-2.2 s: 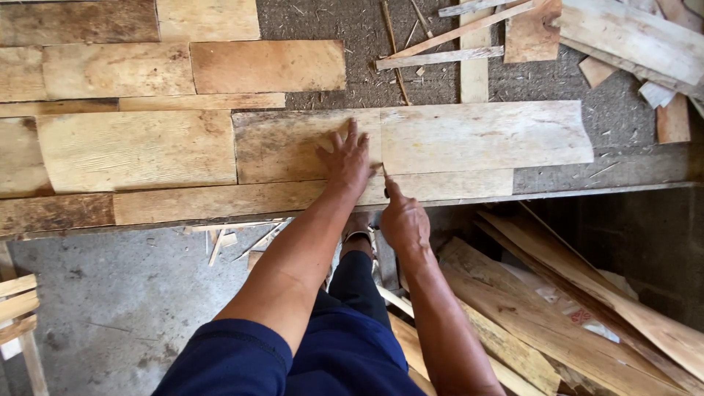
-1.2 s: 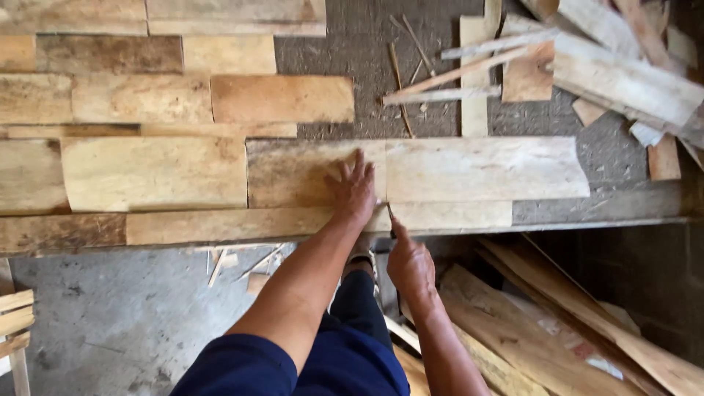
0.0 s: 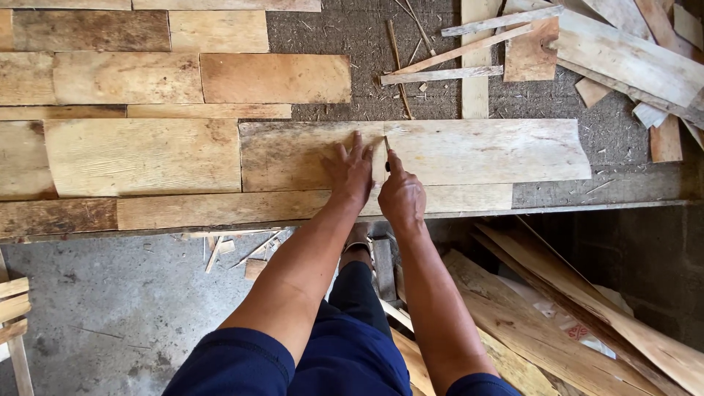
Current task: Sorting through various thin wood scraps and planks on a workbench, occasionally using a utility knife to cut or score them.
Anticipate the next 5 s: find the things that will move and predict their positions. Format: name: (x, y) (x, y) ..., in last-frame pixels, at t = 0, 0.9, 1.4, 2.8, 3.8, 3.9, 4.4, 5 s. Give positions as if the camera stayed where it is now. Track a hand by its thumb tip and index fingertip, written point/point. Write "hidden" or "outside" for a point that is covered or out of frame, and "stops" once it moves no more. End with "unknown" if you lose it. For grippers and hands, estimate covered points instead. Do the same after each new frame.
red utility knife: (388, 157) (397, 196) (416, 203) (701, 158) (619, 143) (618, 144) (614, 154) (586, 154)
wide pale veneer sheet: (486, 152) (486, 152) (486, 152) (557, 129) (575, 25) (581, 23) (585, 32) (529, 51)
left hand: (369, 181)/(371, 143) (385, 178)/(377, 144) (371, 173)/(376, 145) (360, 180)/(383, 151) (383, 186)/(370, 146) (383, 187)/(370, 146) (383, 186)/(369, 147) (383, 183)/(364, 146)
right hand: (394, 181)/(394, 151) (401, 219)/(396, 189) (419, 215)/(426, 199) (665, 151)/(692, 142) (606, 127)/(599, 124) (608, 127)/(599, 125) (605, 136)/(591, 133) (570, 144)/(571, 138)

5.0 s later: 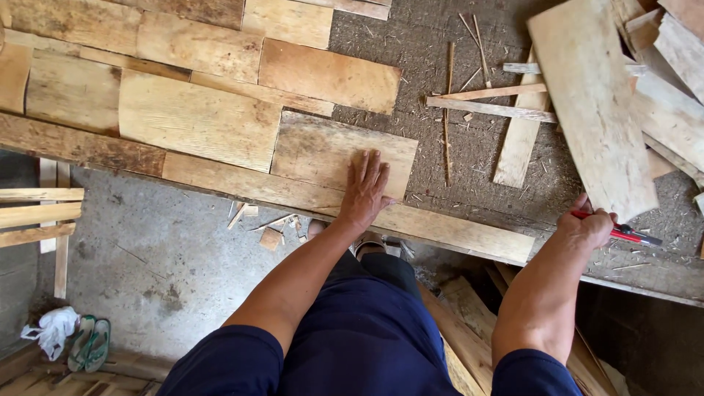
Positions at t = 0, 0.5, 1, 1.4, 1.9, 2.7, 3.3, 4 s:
red utility knife: (625, 233) (619, 238) (473, 239) (428, 226) (461, 209) (422, 147) (354, 156) (353, 143)
wide pale veneer sheet: (594, 108) (591, 124) stops
thin brown stick: (448, 113) (448, 113) (448, 113) (448, 113) (448, 113) (448, 113) (438, 95) (471, 146)
narrow orange wood strip: (495, 92) (495, 92) (495, 92) (495, 92) (495, 92) (495, 92) (495, 92) (474, 131)
narrow pale wood strip: (491, 109) (491, 109) (491, 109) (491, 109) (491, 109) (491, 109) (491, 109) (481, 146)
left hand: (395, 203)/(386, 161) (390, 205)/(377, 163) (282, 247)/(256, 221) (257, 260)/(233, 238) (253, 247)/(231, 227) (326, 210)/(328, 203) (353, 152)/(362, 151) (362, 151)/(363, 157)
right hand: (610, 217)/(614, 211) (596, 230)/(601, 224) (450, 247)/(454, 242) (409, 236)/(419, 232) (444, 216)/(447, 216) (420, 156)/(413, 169) (420, 138)/(430, 149) (512, 177)/(511, 177)

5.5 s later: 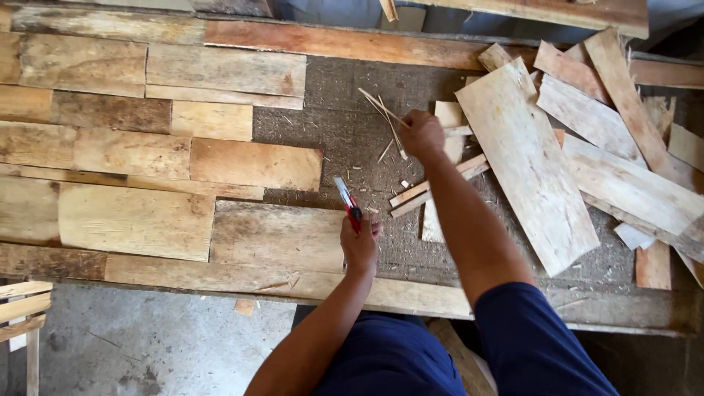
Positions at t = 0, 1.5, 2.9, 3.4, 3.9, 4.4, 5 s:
red utility knife: (351, 209) (326, 196) (395, 155) stops
wide pale veneer sheet: (527, 165) (527, 165) (527, 165) (527, 165) (527, 165) (527, 165) (519, 147)
bunch of thin wood slivers: (387, 119) (390, 186) (378, 219) (179, 318) (203, 313) hidden hidden
left hand: (365, 216)/(365, 217) (339, 195)/(342, 196) (385, 214)/(388, 214) (204, 302)/(213, 293) (165, 312)/(171, 303) (147, 267)/(126, 293) (436, 211)/(420, 203)
right hand: (402, 126)/(406, 126) (407, 176)/(396, 165) (376, 232)/(373, 222) (212, 316)/(209, 303) (239, 340)/(224, 323) (388, 253)/(397, 230) (522, 216)/(573, 167)

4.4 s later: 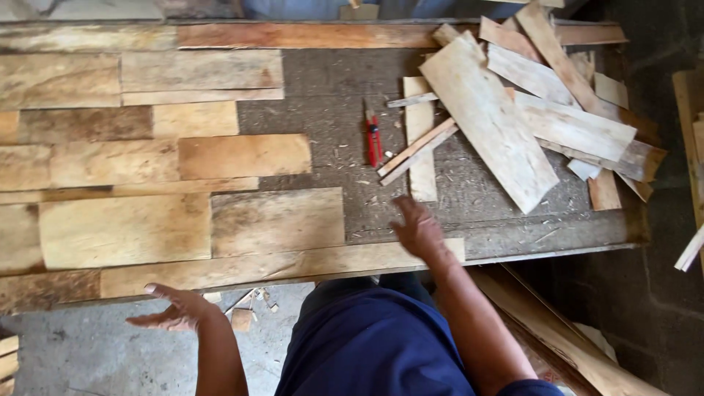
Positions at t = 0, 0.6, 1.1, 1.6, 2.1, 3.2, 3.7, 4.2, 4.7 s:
wide pale veneer sheet: (488, 121) (482, 109) (499, 120) (422, 88) (201, 184) (175, 223) (208, 204) stops
narrow orange wood strip: (417, 145) (417, 145) (417, 145) (417, 145) (417, 145) (417, 145) (417, 145) (417, 145) (494, 129)
narrow pale wood strip: (420, 154) (420, 154) (420, 154) (420, 154) (420, 154) (420, 154) (420, 154) (420, 154) (473, 146)
narrow grey-white wood strip: (412, 100) (412, 100) (412, 100) (412, 100) (412, 100) (412, 100) (412, 100) (412, 100) (462, 107)
whitish rectangular veneer plank: (563, 124) (563, 124) (563, 124) (563, 124) (563, 124) (563, 124) (586, 114) (561, 108) (562, 107)
orange-brown square veneer piece: hidden hidden hidden (501, 115) (501, 115) (501, 115) (501, 115) (512, 138) (513, 160)
left hand: (148, 287)/(127, 323) (428, 174)/(411, 171) (533, 159)/(503, 160) (442, 152)/(426, 137) (236, 246)/(242, 244) (169, 271)/(175, 269) (250, 214)/(223, 233) (491, 143)/(482, 78) (485, 147)/(490, 86)
right hand: (392, 223)/(396, 200) (501, 169)/(533, 118) (536, 180)/(561, 133) (495, 151)/(485, 146) (367, 191)/(355, 176) (504, 165)/(498, 155) (509, 132)/(517, 77) (527, 157)/(525, 99) (549, 131)/(567, 82)

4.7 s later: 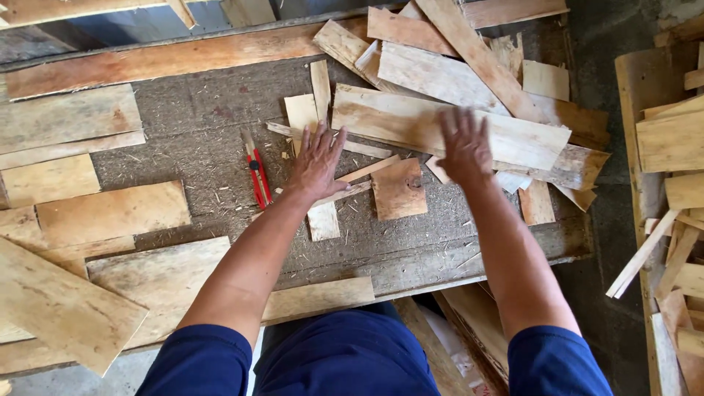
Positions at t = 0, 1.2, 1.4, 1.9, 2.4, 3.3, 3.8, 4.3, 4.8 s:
narrow orange wood strip: (347, 178) (322, 195) stops
narrow pale wood strip: (330, 196) (288, 221) stops
narrow grey-white wood strip: (330, 141) (351, 171) stops
whitish rectangular veneer plank: (451, 128) (344, 193) (343, 194) (298, 163) (243, 67) (253, 81) outside outside outside
brown stained veneer plank: (517, 167) (471, 150) (475, 151) (419, 60) (284, 38) outside outside outside outside
left hand: (348, 192)/(342, 124) (319, 189)/(323, 185) (309, 188)/(314, 181) (264, 167)/(271, 158) (211, 114)/(218, 108) (225, 164)/(211, 150) (198, 256)/(170, 237) (225, 296)/(198, 288) (219, 288)/(195, 274)
right hand: (424, 166)/(434, 111) (458, 163)/(478, 126) (467, 145)/(475, 141) (446, 57)/(443, 50) (275, 78)/(254, 71) (280, 169)/(270, 158) outside outside outside

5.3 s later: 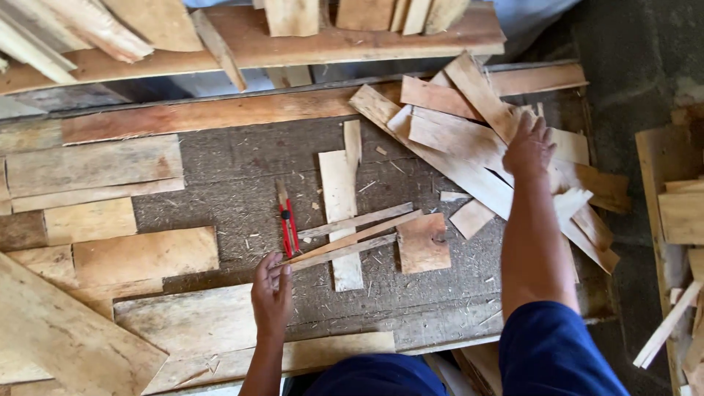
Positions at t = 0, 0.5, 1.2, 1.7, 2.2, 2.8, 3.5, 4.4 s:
long tan veneer strip: (495, 113) (515, 123) (396, 214) (390, 233) (384, 233) (382, 241) (386, 251) (354, 211)
white jagged-ended veneer plank: (462, 137) (462, 137) (483, 137) (492, 165) (401, 223) (397, 217) (428, 215) (376, 180)
long pale tapered veneer strip: (445, 163) (445, 163) (445, 163) (445, 163) (469, 162) (443, 245) (466, 250) (406, 219)
left hand: (286, 268)/(272, 252) (369, 214)/(352, 199) (379, 198)/(374, 194) (354, 205)/(369, 205) (365, 207)/(363, 205) (368, 215)/(372, 211) (346, 217)/(374, 214) (389, 217)/(389, 206)
right hand: (510, 146)/(528, 107) (538, 153)/(534, 147) (487, 149)/(489, 124) (478, 176)/(486, 129) (446, 189)/(458, 146) (414, 255)/(424, 217) (457, 242)/(443, 216) (421, 254)/(424, 217)

